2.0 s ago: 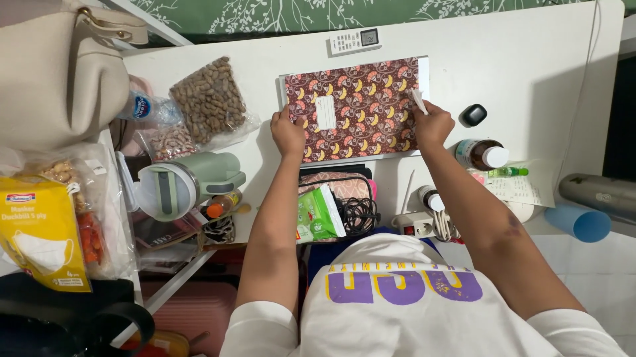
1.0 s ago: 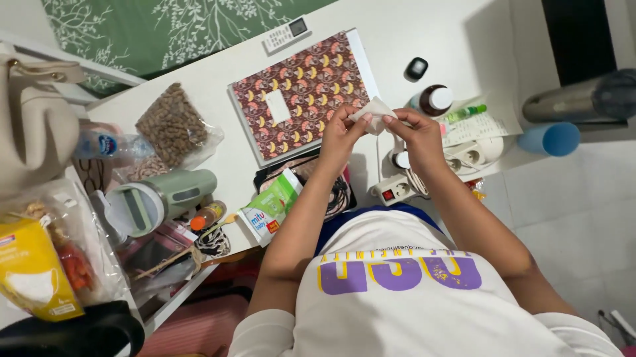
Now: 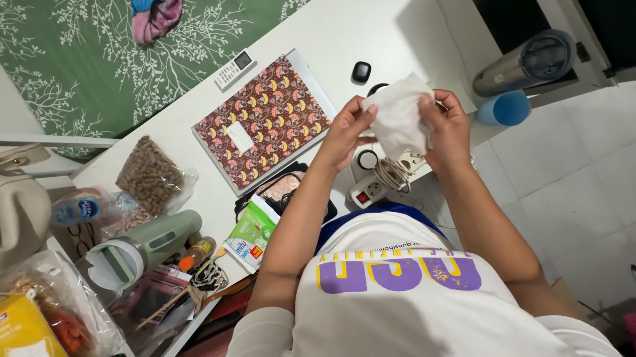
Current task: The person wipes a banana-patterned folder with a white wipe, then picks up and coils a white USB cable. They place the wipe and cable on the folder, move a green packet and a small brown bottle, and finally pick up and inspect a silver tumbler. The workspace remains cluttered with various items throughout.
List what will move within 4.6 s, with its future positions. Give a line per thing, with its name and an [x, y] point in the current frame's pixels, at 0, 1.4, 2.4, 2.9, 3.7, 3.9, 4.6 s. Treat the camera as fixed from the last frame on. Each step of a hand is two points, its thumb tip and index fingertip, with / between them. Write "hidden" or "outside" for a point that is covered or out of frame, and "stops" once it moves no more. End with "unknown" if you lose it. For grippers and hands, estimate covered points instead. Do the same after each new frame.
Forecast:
white wipe: [400, 117] [330, 121] [296, 120] stops
white USB cable: hidden [392, 137] [386, 136] [419, 117] [407, 81] [377, 102] [277, 159]
white charger plug with pink paw decoration: [394, 126] [394, 126] [394, 126] [402, 121] [336, 165] [273, 220] [258, 159]
left hand: [378, 108]/[376, 112] [326, 129]/[326, 112] [376, 144]/[382, 124] [410, 139]/[406, 102] [361, 176]/[343, 133] [302, 227]/[275, 182] [262, 174]/[239, 154]
right hand: [423, 99]/[424, 95] [407, 153]/[408, 143] [399, 139]/[397, 137] [430, 111]/[426, 109] [474, 11]/[477, 14] outside/[473, 1] [314, 174]/[297, 186]

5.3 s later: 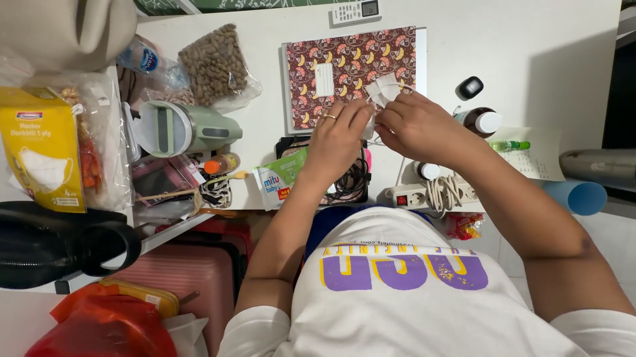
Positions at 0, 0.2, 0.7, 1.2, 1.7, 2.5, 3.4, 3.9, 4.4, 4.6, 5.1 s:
white USB cable: [393, 87] [399, 85] [393, 115] [405, 112] [403, 122] [409, 123] [359, 93] [429, 118] [409, 61] [351, 56] [353, 66]
white charger plug with pink paw decoration: [367, 127] [368, 127] [357, 115] [346, 105] stops
left hand: [352, 127]/[370, 108] [358, 135]/[372, 110] [348, 134]/[362, 107] [348, 120]/[342, 92] [376, 91]/[368, 73] [356, 151]/[371, 159] [282, 4]/[300, 28] [373, 82]/[368, 89] [357, 95]/[377, 128] [295, 45]/[318, 71] [292, 9]/[313, 34]
right hand: [378, 125]/[384, 123] [374, 125]/[384, 128] [396, 123]/[398, 122] [428, 105]/[423, 100] [405, 115]/[407, 96] [458, 103]/[458, 97] [405, 152]/[406, 140] [479, 119]/[478, 118] outside [417, 58]/[419, 55] [420, 119]/[420, 116]

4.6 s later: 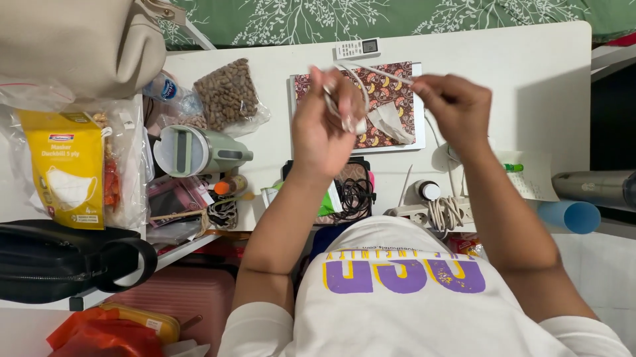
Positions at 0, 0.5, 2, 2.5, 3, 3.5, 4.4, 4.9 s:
white USB cable: [360, 84] [362, 92] [323, 71] [413, 137] [397, 137] [331, 80] [412, 140] [374, 93]
left hand: [315, 74]/[335, 95] [311, 45]/[327, 65] [294, 56]/[311, 60] [415, 144]/[406, 152] [382, 135]/[409, 146] [323, 71]/[339, 79] [405, 152]/[412, 171] [379, 92]/[391, 99]
right hand: [415, 86]/[417, 84] [421, 138]/[421, 136] [421, 128]/[421, 134] [442, 122]/[456, 121] [406, 103]/[409, 96] [416, 159]/[412, 149] [439, 97]/[448, 92] [402, 152]/[397, 140]

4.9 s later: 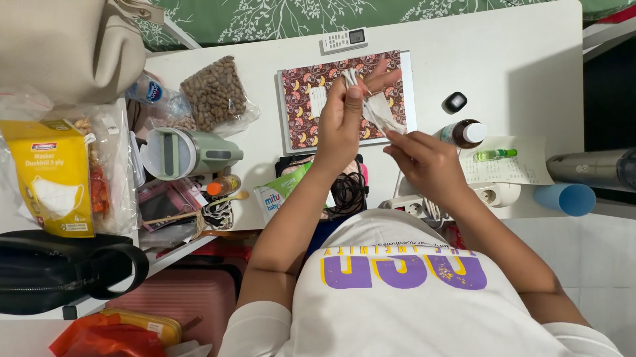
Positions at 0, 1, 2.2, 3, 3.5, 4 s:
white USB cable: [358, 87] [410, 119] [394, 111] [389, 121] [394, 121] [405, 141]
left hand: [360, 86]/[374, 92] [401, 109]/[406, 127] [373, 86]/[388, 83] [372, 87]/[378, 111] [376, 92]/[401, 96] [394, 106]/[424, 118]
right hand: [391, 145]/[386, 133] [435, 104]/[422, 110] [410, 102]/[413, 86] [424, 126]/[432, 107] [407, 143]/[407, 125] [417, 170]/[414, 147]

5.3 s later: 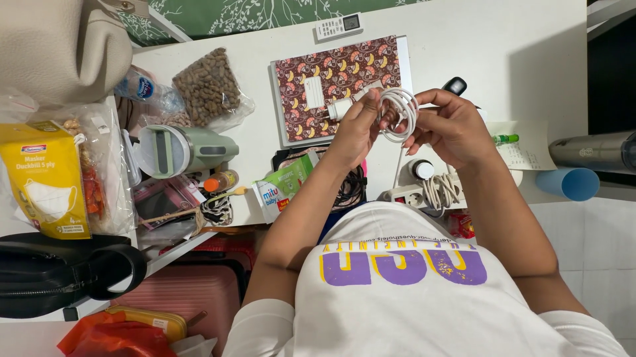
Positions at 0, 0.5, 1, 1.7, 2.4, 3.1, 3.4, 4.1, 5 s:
white USB cable: [397, 114] [382, 105] [400, 110] [404, 116] [399, 112] [401, 119] [403, 123] [392, 127] [396, 135]
left hand: [370, 91]/[384, 108] [356, 89]/[370, 104] [374, 87]/[398, 103] [390, 113]/[390, 83] [385, 110]/[382, 90] [393, 118]/[390, 96] [396, 120]/[397, 99] [390, 114]/[391, 101] [396, 133]/[400, 105]
right hand: [414, 117]/[410, 108] [425, 102]/[428, 93] [412, 110]/[415, 93] [424, 95]/[418, 91] [427, 109]/[419, 95] [412, 114]/[409, 95] [410, 109]/[408, 91] [420, 108]/[422, 100] [404, 126]/[402, 118]

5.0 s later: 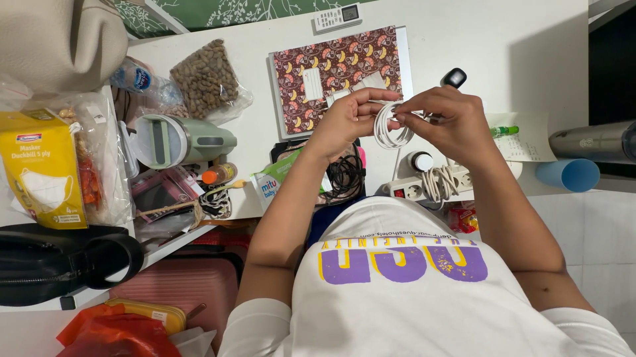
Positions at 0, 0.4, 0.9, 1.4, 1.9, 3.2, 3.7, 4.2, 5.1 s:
white USB cable: [394, 124] [394, 120] [391, 113] [381, 121] [381, 119] [383, 113] [396, 101] [387, 87] [385, 92]
left hand: [393, 122]/[398, 94] [384, 109]/[391, 95] [369, 95]/[363, 71] [381, 108]/[372, 80] [364, 98]/[375, 102] [371, 113]/[371, 119] [374, 106]/[382, 107] [365, 96]/[372, 98] [365, 97]/[377, 98]
right hand: [401, 115]/[399, 107] [407, 119]/[415, 105] [408, 115]/[410, 103] [392, 121]/[393, 105] [398, 108]/[394, 101] [428, 88]/[428, 61] [403, 106]/[418, 57] [414, 95]/[440, 72] [387, 113]/[393, 104]

